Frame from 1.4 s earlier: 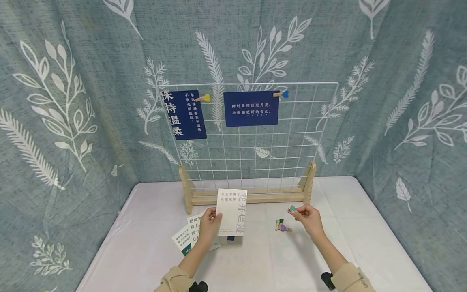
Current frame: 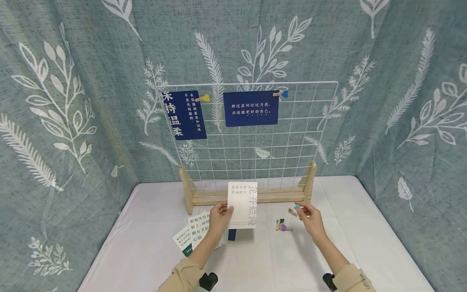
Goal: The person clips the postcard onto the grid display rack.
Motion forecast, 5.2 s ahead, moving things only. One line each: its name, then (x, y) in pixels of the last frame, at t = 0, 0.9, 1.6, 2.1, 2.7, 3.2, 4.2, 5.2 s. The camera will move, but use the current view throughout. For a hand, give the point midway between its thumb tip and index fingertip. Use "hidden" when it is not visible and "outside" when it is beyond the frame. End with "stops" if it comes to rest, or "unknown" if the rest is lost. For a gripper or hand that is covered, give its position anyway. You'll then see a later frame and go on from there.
white postcard with large gray characters: (242, 205) (248, 197) (259, 188) (266, 185) (277, 175) (282, 167) (286, 157) (291, 146)
wooden clip with teal heart: (297, 208) (297, 210) (294, 213) (293, 215) (292, 213) (294, 208) (294, 192) (313, 159)
left hand: (223, 204) (228, 196) (239, 188) (246, 185) (256, 175) (260, 169) (263, 161) (267, 148)
right hand: (285, 205) (286, 208) (283, 211) (281, 210) (281, 208) (284, 203) (284, 188) (303, 157)

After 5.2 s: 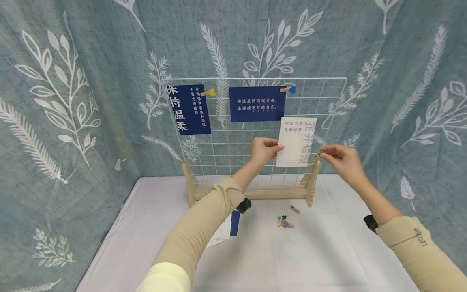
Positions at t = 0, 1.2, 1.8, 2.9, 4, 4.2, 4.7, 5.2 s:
white postcard with large gray characters: (296, 142) (311, 127) (312, 122) stops
wooden clip with teal heart: (318, 156) (336, 113) (338, 96) (330, 97) stops
left hand: (271, 144) (285, 130) (286, 125) (287, 124) (284, 124) (283, 126) stops
right hand: (308, 153) (327, 109) (330, 93) (320, 90) (320, 91) (320, 91) stops

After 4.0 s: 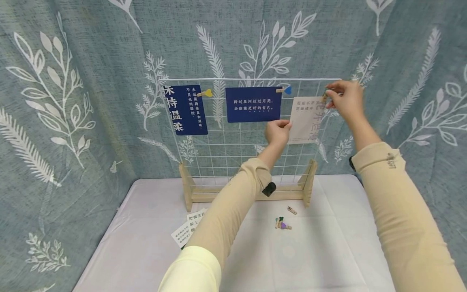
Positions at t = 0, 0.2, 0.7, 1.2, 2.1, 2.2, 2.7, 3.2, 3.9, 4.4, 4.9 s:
left hand: (280, 123) (279, 125) (281, 128) (278, 128) (274, 129) (273, 130) (268, 131) (260, 134) (257, 140) (254, 144) (253, 152)
right hand: (315, 90) (315, 90) (316, 89) (318, 89) (322, 92) (323, 92) (326, 97) (327, 101) (323, 109) (318, 119) (312, 133)

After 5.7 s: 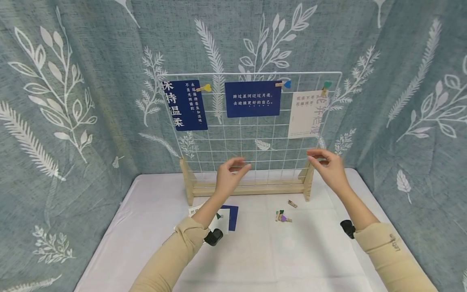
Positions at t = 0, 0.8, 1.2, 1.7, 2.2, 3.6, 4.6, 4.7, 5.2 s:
white postcard with dark green text: (213, 223) (213, 223) (213, 223) (213, 223) (213, 223) (197, 224) (204, 220) stops
left hand: (239, 163) (208, 180) (196, 191) (191, 204) (189, 214) (189, 220) (193, 217) (192, 218) (192, 223)
right hand: (296, 154) (287, 172) (287, 178) (286, 183) (287, 193) (288, 200) stops

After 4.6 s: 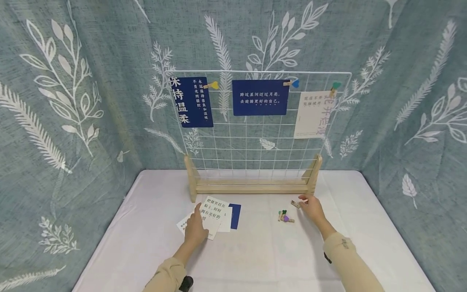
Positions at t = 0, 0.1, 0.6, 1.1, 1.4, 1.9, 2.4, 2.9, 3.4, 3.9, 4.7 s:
white postcard with dark green text: (211, 217) (211, 216) (212, 218) (210, 217) (210, 216) (212, 217) (217, 210) (220, 207) (222, 203) (225, 200) (227, 196)
left hand: (195, 214) (195, 215) (194, 220) (194, 221) (194, 220) (192, 217) (199, 211) (200, 208) (204, 209) (208, 209) (211, 204)
right hand: (289, 199) (288, 199) (289, 198) (289, 199) (288, 198) (286, 198) (285, 200) (283, 204) (282, 205) (285, 205) (287, 200)

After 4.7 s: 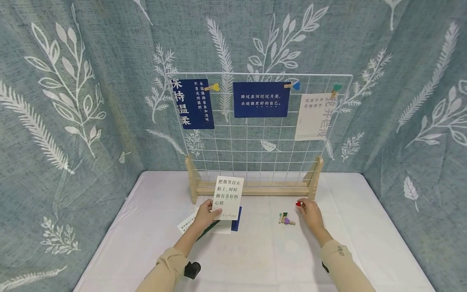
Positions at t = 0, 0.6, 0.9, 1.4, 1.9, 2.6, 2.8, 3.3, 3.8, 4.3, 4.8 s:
white postcard with dark green text: (228, 198) (228, 194) (227, 193) (230, 193) (230, 193) (230, 189) (230, 189) (236, 190) (237, 190) (237, 185) (236, 174)
wooden clip with red heart: (299, 204) (299, 206) (299, 206) (299, 206) (297, 205) (289, 202) (288, 201) (285, 200) (281, 187) (277, 178) (274, 168)
left hand: (211, 206) (212, 201) (212, 200) (213, 201) (213, 198) (212, 192) (213, 192) (216, 196) (217, 195) (217, 190) (217, 180)
right hand: (288, 203) (287, 204) (286, 204) (286, 204) (283, 202) (274, 200) (273, 199) (271, 198) (266, 185) (262, 177) (262, 167)

